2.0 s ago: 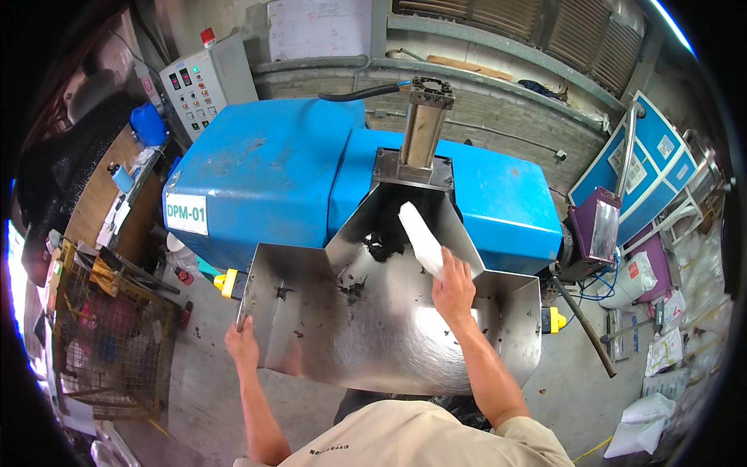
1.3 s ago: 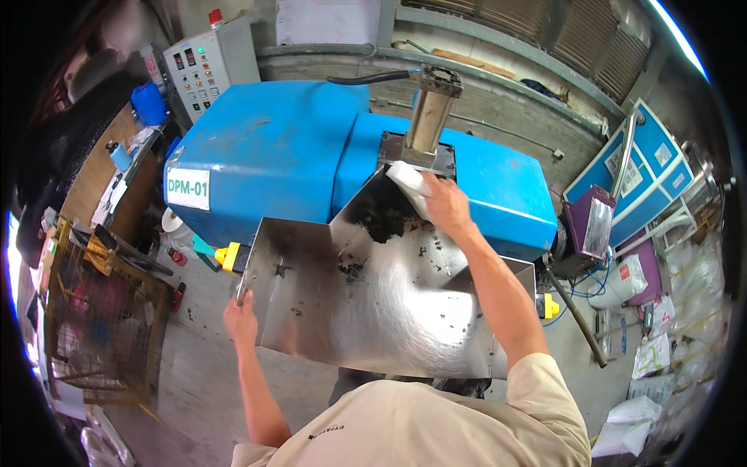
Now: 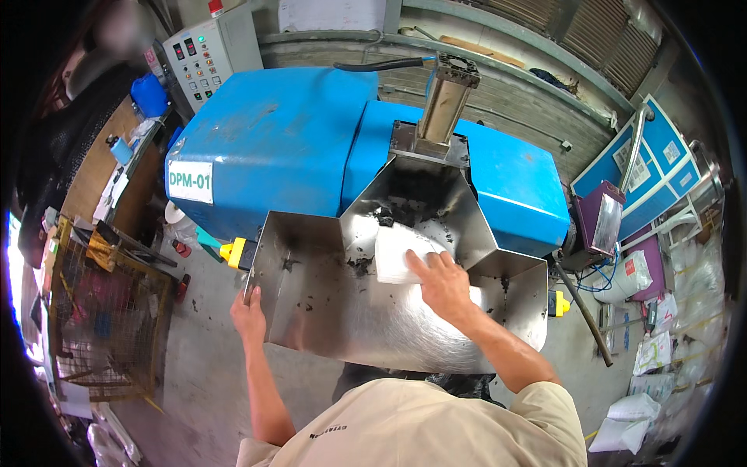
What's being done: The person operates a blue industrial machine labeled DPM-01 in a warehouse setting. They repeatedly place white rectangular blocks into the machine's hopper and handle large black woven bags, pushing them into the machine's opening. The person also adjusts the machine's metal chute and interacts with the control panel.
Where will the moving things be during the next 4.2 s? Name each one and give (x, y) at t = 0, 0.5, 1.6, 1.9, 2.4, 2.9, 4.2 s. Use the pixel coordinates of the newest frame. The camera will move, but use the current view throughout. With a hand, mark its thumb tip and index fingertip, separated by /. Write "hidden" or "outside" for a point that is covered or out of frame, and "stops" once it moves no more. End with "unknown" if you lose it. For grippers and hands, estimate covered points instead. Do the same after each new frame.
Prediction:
white foam block: (404, 255) (403, 177) (478, 276) (497, 287) (422, 264) (421, 224) (445, 287)
right hand: (429, 278)/(411, 254) (424, 190)/(420, 173) (508, 286)/(520, 274) (518, 304)/(534, 291) (440, 288)/(416, 271) (455, 253)/(446, 227) (487, 319)/(495, 304)

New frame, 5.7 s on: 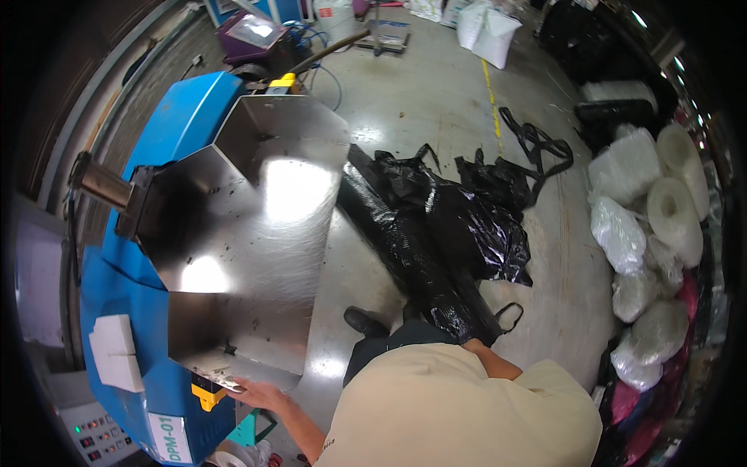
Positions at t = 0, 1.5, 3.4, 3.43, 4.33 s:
large black plastic sheet: (473, 224) (473, 224) (437, 216) (435, 216) (443, 219)
left hand: (232, 379)/(226, 383) (375, 256)/(373, 252) (405, 269)/(397, 266) (405, 272)/(397, 269) (399, 251)/(399, 255)
right hand: (456, 348)/(461, 350) (475, 342)/(473, 344) (453, 255)/(447, 268) (453, 250)/(444, 264) (408, 281)/(416, 290)

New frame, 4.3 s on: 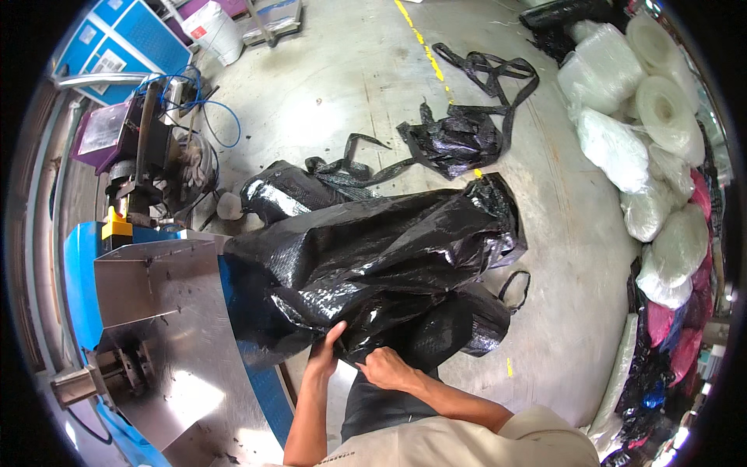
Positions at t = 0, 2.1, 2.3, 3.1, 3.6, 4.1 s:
large black plastic sheet: (379, 263) hidden (469, 170) (205, 431) (183, 408) (189, 413)

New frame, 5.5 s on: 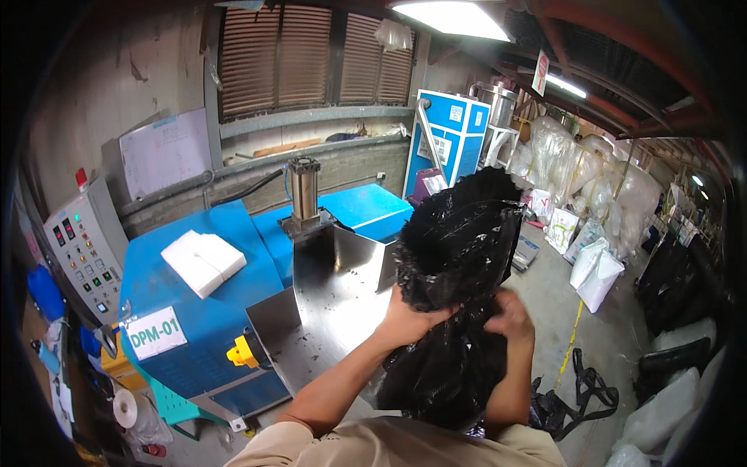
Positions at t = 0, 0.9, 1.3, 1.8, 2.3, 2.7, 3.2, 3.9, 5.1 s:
large black plastic sheet: (449, 304) (422, 302) (403, 320) (441, 283) (452, 291) (417, 280) (492, 313) (371, 284) (451, 258)
left hand: (456, 314)/(452, 289) (410, 265)/(405, 241) (405, 269)/(402, 254) (453, 272)/(443, 229) (461, 266)/(447, 221) (447, 294)/(433, 271) (492, 314)/(495, 287) (382, 283)/(384, 271) (307, 356)/(301, 348)
right hand: (488, 297)/(485, 278) (419, 280)/(433, 248) (390, 328)/(390, 300) (429, 362)/(410, 313) (422, 318)/(430, 288) (422, 301)/(427, 278) (486, 344)/(482, 297) (391, 338)/(382, 307) (426, 196)/(430, 178)

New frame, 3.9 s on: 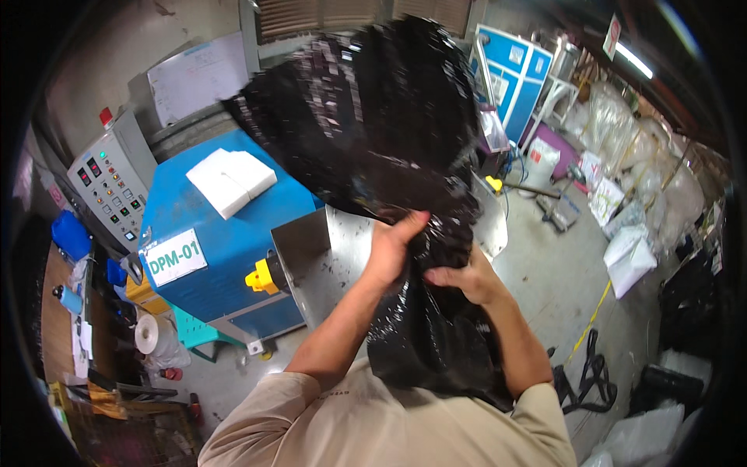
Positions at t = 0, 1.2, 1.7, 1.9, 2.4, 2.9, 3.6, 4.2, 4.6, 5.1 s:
large black plastic sheet: (414, 216) (504, 201) (436, 239) (437, 246) (423, 247) (413, 252) (397, 252) (402, 249) (394, 255) (395, 254)
left hand: (427, 217)/(431, 202) (332, 287)/(326, 277) (328, 284)/(314, 275) (328, 285)/(315, 277) (328, 289)/(316, 281) (331, 297)/(318, 289) (327, 293)/(316, 288) (324, 292)/(316, 288) (326, 298)/(316, 293) (325, 299)/(315, 293)
right hand: (428, 282)/(423, 244) (486, 128)/(491, 110) (422, 175)/(426, 165) (407, 189)/(413, 169) (386, 188)/(388, 181) (366, 189)/(370, 184) (356, 197)/(362, 185) (373, 207)/(378, 193) (362, 206)/(363, 196) (356, 204)/(361, 197)

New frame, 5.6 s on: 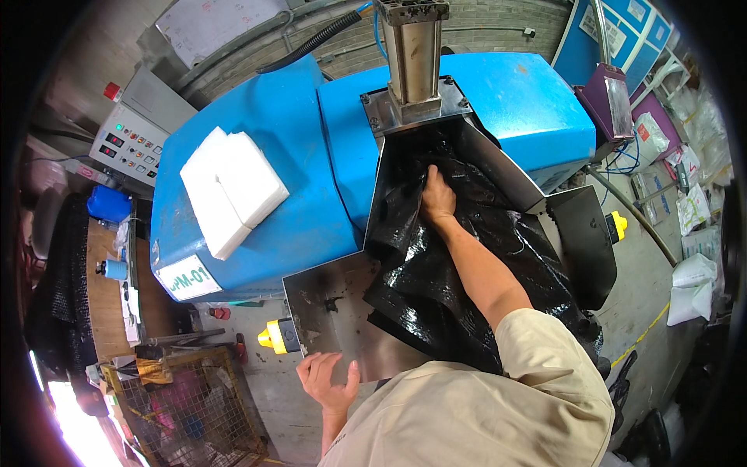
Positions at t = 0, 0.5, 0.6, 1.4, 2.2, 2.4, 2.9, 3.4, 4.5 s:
large black plastic sheet: (461, 266) (467, 271) (465, 272) (482, 283) (482, 276) (485, 269) (483, 259) (497, 264) (496, 404)
right hand: (418, 181)/(430, 170) (423, 191)/(439, 176) (430, 208)/(448, 191) (451, 323)/(486, 286) (437, 306)/(464, 271) (436, 309)/(458, 276) (432, 310)/(446, 280) (433, 322)/(442, 293) unknown

